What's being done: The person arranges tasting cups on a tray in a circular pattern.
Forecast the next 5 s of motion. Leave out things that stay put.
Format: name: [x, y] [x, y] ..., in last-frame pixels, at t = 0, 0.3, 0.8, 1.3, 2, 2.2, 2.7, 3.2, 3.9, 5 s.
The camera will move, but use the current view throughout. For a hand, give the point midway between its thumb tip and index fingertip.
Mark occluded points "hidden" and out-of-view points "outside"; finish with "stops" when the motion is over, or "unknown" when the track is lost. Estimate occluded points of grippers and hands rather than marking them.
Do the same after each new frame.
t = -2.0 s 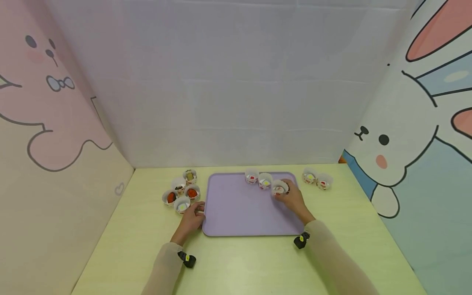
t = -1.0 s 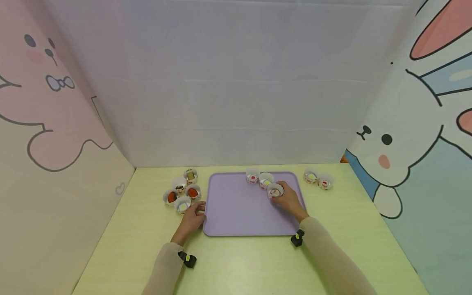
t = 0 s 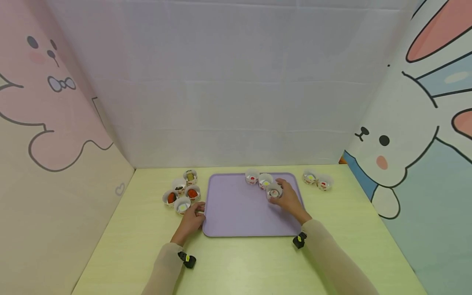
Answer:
right hand: [272, 190] [274, 187] [280, 183] [291, 178] [309, 173] [315, 171] [327, 168] [334, 167] [331, 170] [323, 179]

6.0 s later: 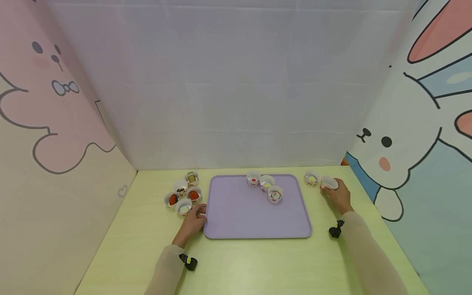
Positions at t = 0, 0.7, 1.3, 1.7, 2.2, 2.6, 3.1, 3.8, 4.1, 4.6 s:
small paper tasting cup with red piece: [329, 185] [334, 184] [334, 184] [331, 184] [325, 183] [316, 187] [309, 192] [297, 200] [291, 202] [285, 206]
right hand: [328, 184] [333, 182] [332, 182] [328, 181] [322, 182] [314, 186] [307, 190] [294, 199] [289, 202] [283, 206]

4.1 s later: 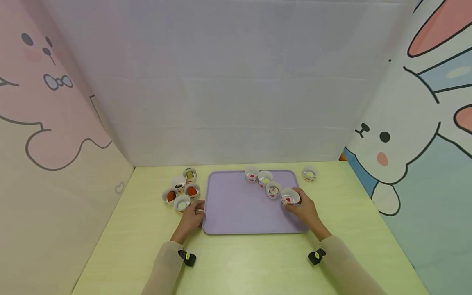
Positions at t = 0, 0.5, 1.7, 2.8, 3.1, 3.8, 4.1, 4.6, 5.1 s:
small paper tasting cup with red piece: [290, 197] [284, 202] [276, 203] stops
right hand: [287, 198] [281, 202] [275, 204] [277, 203] [279, 200] [287, 189] [293, 184] [303, 177] [315, 170]

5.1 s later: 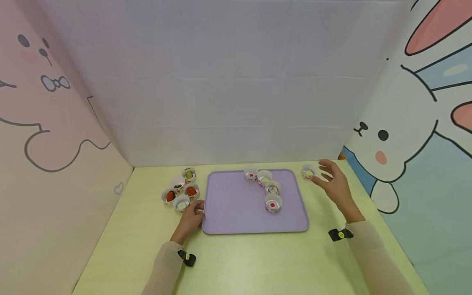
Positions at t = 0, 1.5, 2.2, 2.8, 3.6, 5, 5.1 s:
small paper tasting cup with yellow piece: [308, 172] [308, 172] [308, 172] [309, 173] [310, 173] [318, 175] [319, 176]
right hand: [314, 169] [323, 160] [314, 168] [309, 171] [308, 172] [316, 174] [317, 174]

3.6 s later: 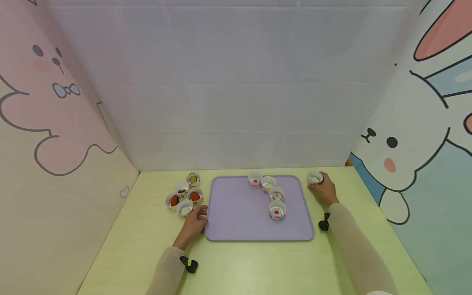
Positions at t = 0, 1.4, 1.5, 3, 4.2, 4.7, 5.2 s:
small paper tasting cup with yellow piece: [315, 179] [323, 182] [324, 182] [310, 200] [293, 218] [285, 225] [279, 229]
right hand: [313, 179] [322, 180] [322, 181] [307, 199] [289, 218] [281, 226] [275, 229]

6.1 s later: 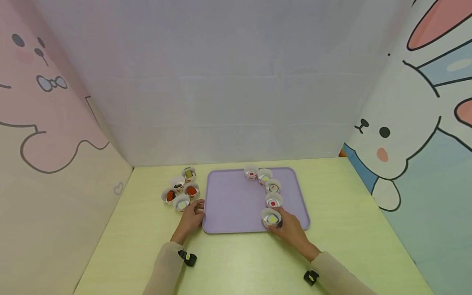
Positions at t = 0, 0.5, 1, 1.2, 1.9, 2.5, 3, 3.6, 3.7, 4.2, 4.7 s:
small paper tasting cup with yellow piece: [271, 218] [267, 217] [264, 213] stops
right hand: [268, 219] [268, 220] [266, 219] [266, 218] [273, 211] [288, 198] [299, 194] [302, 196] stops

